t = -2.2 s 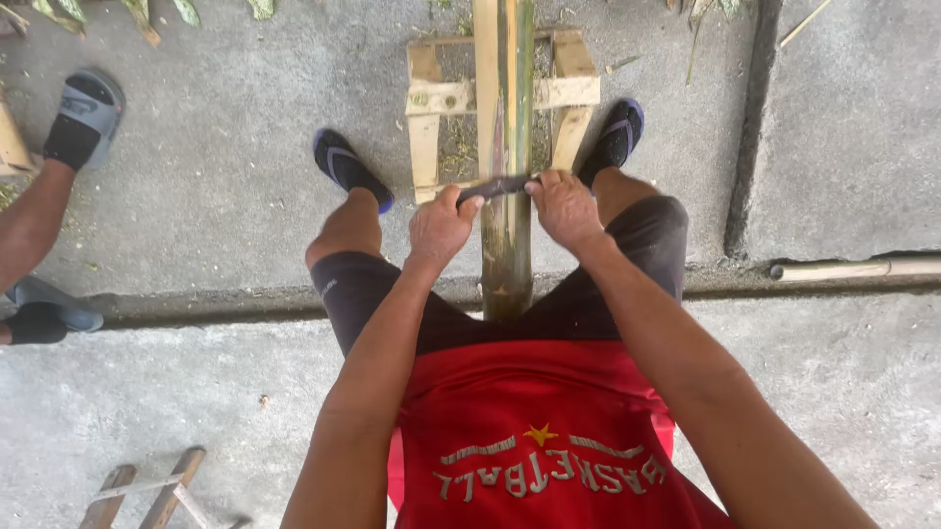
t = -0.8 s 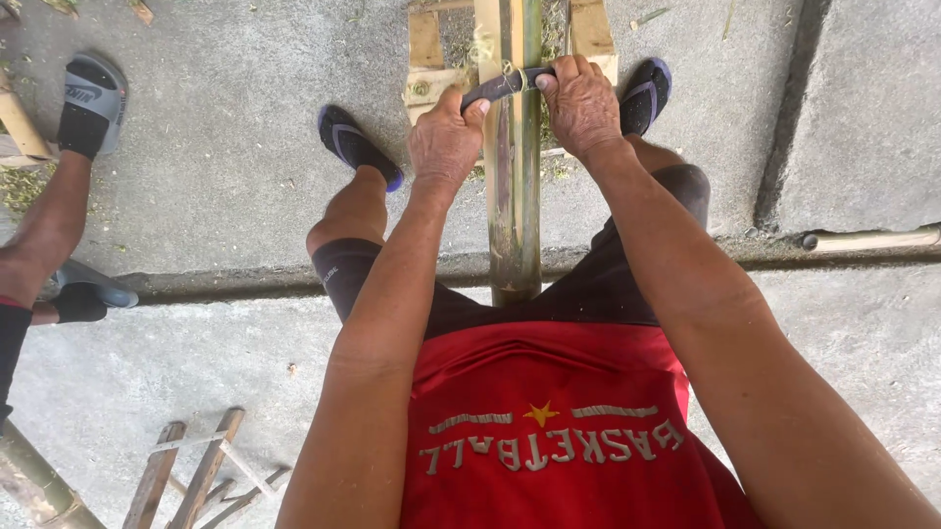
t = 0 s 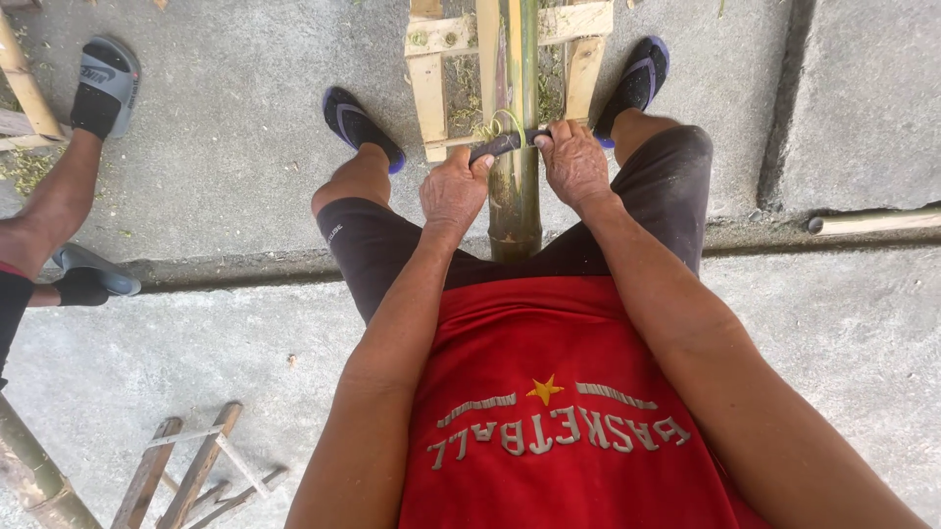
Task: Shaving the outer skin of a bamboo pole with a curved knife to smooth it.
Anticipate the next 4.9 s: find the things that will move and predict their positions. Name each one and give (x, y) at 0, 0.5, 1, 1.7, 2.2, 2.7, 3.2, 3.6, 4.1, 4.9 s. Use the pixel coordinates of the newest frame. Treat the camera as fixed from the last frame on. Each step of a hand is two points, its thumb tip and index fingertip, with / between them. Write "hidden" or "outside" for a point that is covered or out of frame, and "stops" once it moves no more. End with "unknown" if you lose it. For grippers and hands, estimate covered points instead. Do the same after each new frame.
curved dark knife: (506, 143) (505, 175) (501, 33) (502, 97) (501, 167) outside (493, 78) (496, 102) (489, 43) (496, 123)
left hand: (488, 156)/(471, 163) (488, 189)/(467, 193) (474, 47)/(464, 68) (484, 111)/(467, 121) (479, 178)/(460, 187) (463, 9)/(444, 19) (473, 94)/(460, 110) (472, 116)/(455, 131) (469, 59)/(453, 71) (474, 135)/(456, 144)
right hand: (538, 136)/(552, 131) (540, 172)/(555, 174) (529, 23)/(546, 39) (536, 94)/(550, 93) (531, 157)/(546, 162) outside (526, 71)/(545, 79) (528, 99)/(544, 100) (524, 37)/(541, 46) (527, 120)/(545, 120)

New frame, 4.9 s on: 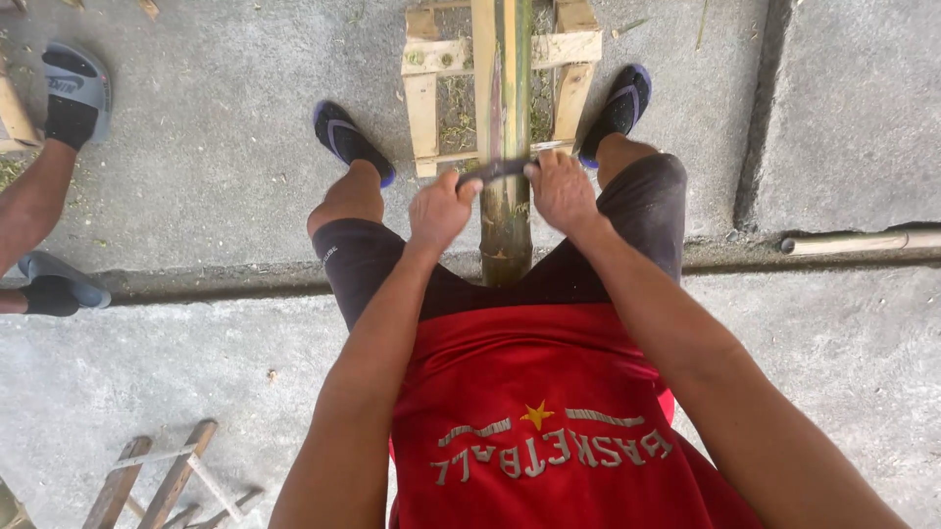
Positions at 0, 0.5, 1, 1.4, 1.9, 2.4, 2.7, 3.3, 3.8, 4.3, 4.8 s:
curved dark knife: (498, 169) (495, 118) (493, 93) (492, 98) (494, 121) (497, 112) (494, 125) (497, 78) (506, 128) (506, 166) (454, 163)
left hand: (477, 181)/(459, 187) (472, 131)/(456, 137) (472, 111)/(461, 125) (472, 117)/(457, 127) (475, 139)/(462, 150) (478, 129)/(461, 136) (473, 144)/(458, 141) (477, 100)/(461, 115) (486, 141)/(468, 149) (483, 182)/(469, 184) (431, 213)/(431, 220)
right hand: (529, 168)/(546, 167) (528, 113)/(544, 110) (523, 82)/(540, 83) (523, 86)/(539, 82) (528, 112)/(544, 111) (530, 103)/(546, 99) (527, 119)/(544, 104) (532, 71)/(545, 86) (538, 118)/(552, 113) (539, 157)/(555, 134) (543, 208)/(551, 198)

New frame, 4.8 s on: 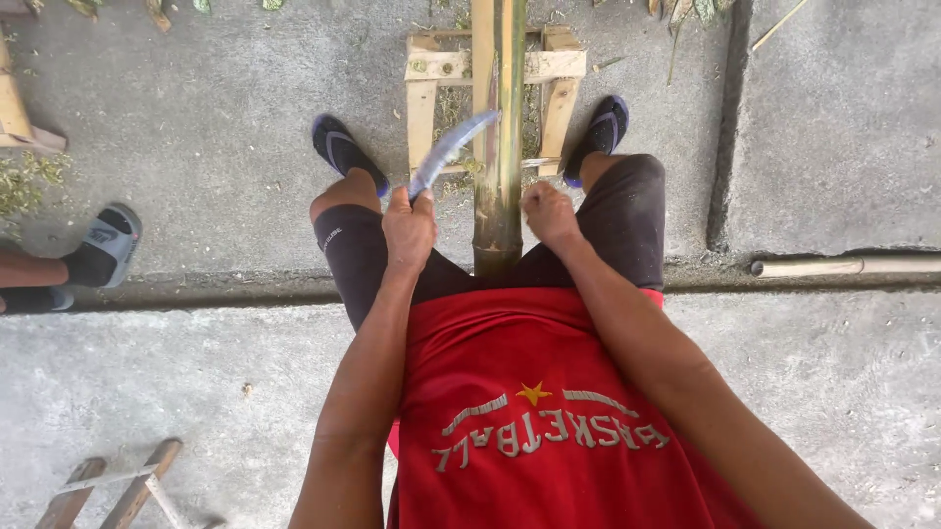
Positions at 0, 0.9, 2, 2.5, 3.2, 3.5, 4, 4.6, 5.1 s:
curved dark knife: (447, 144) (437, 138) outside outside outside outside outside (484, 31) (484, 71)
left hand: (425, 188)/(425, 196) (407, 181)/(395, 186) outside outside outside outside outside (464, 41)/(456, 53) (462, 78)/(451, 94)
right hand: (523, 200)/(530, 194) (528, 176)/(532, 158) outside outside outside outside outside (521, 20)/(532, 23) (519, 64)/(530, 67)

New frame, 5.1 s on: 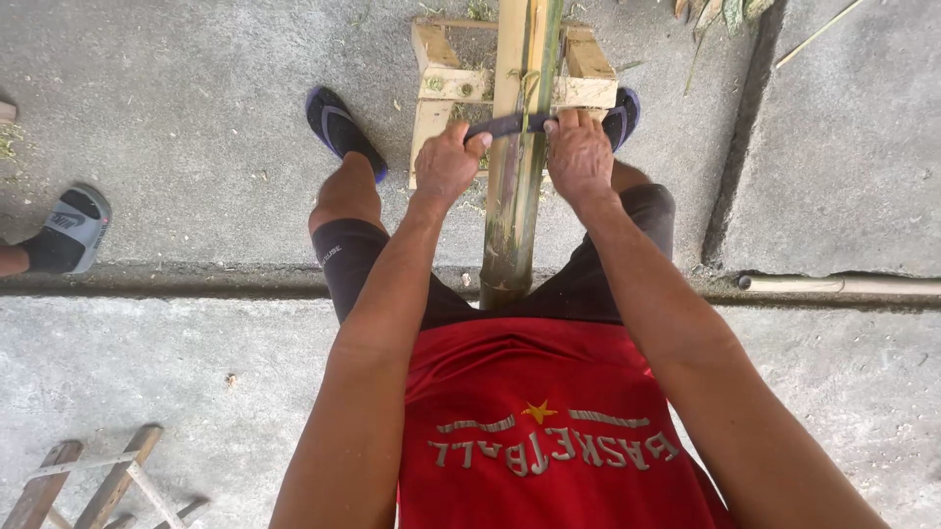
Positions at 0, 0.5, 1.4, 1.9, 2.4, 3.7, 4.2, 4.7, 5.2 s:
curved dark knife: (510, 125) (508, 215) outside (514, 150) (520, 22) (524, 44) (517, 93) (519, 32) (516, 47)
left hand: (486, 134)/(471, 147) (485, 222)/(469, 230) (493, 12)/(481, 14) (483, 159)/(465, 173) (489, 38)/(476, 52) (497, 55)/(482, 62) (493, 106)/(477, 97) (492, 46)/(478, 47) (492, 60)/(476, 62)
right hand: (549, 122)/(560, 123) (544, 219)/(555, 218) (566, 1)/outside (553, 154)/(565, 143) (563, 23)/(578, 21) (570, 47)/(583, 56) (559, 97)/(573, 97) (564, 30)/(578, 41) (562, 48)/(576, 53)

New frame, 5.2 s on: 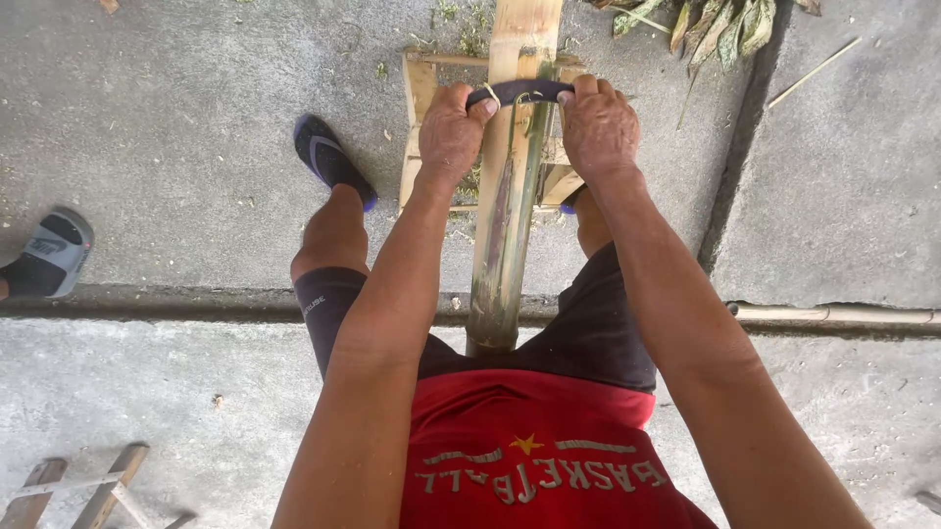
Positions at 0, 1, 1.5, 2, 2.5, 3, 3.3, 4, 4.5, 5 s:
curved dark knife: (519, 91) (524, 89) (526, 86) (519, 163) (521, 95) (515, 91) (517, 83) (514, 123) (521, 82) (514, 110)
left hand: (494, 103)/(478, 103) (493, 103)/(482, 103) (490, 102)/(483, 100) (487, 171)/(477, 170) (483, 117)/(471, 114) (481, 119)/(468, 126) (482, 108)/(468, 107) (479, 128)/(473, 133) (485, 113)/(473, 107) (479, 118)/(469, 123)
right hand: (565, 95)/(578, 99) (570, 91)/(587, 93) (572, 86)/(588, 89) (560, 168)/(572, 175) (563, 99)/(581, 89) (556, 80)/(575, 80) (562, 78)/(575, 83) (560, 122)/(588, 133) (566, 92)/(586, 101) (562, 87)/(583, 99)

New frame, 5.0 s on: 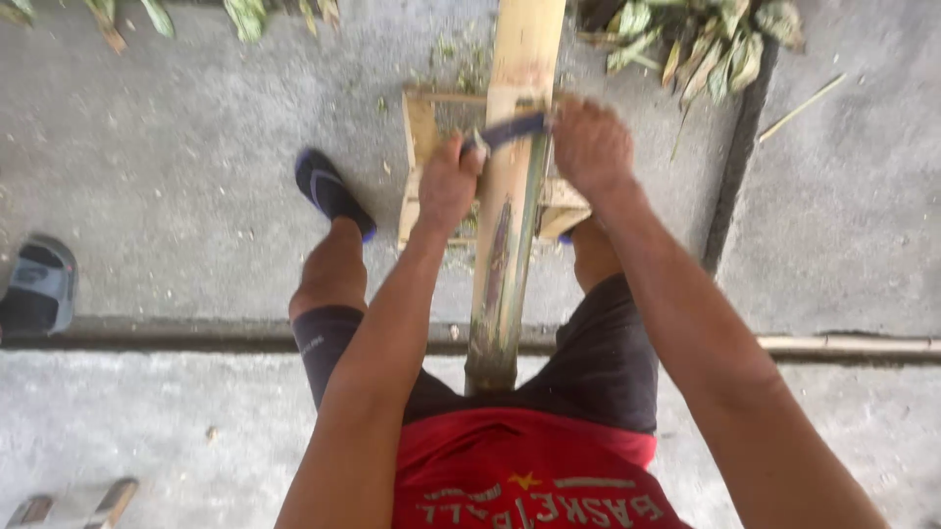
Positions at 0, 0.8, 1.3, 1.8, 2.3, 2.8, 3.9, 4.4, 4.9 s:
curved dark knife: (510, 129) (508, 174) (516, 113) (521, 113) (518, 148) (521, 133) (525, 122) (518, 162) (513, 130)
left hand: (477, 137)/(467, 143) (473, 185)/(462, 185) (479, 119)/(470, 111) (485, 115)/(486, 108) (485, 150)/(481, 157) (484, 138)/(479, 137) (486, 136)/(480, 127) (482, 161)/(473, 165) (480, 137)/(470, 135)
right hand: (555, 107)/(575, 118) (545, 167)/(559, 167) (554, 140)/(571, 141) (566, 120)/(579, 135) (566, 151)/(576, 167) (571, 133)/(578, 148) (563, 132)/(577, 130) (553, 171)/(568, 166) (557, 126)/(563, 130)

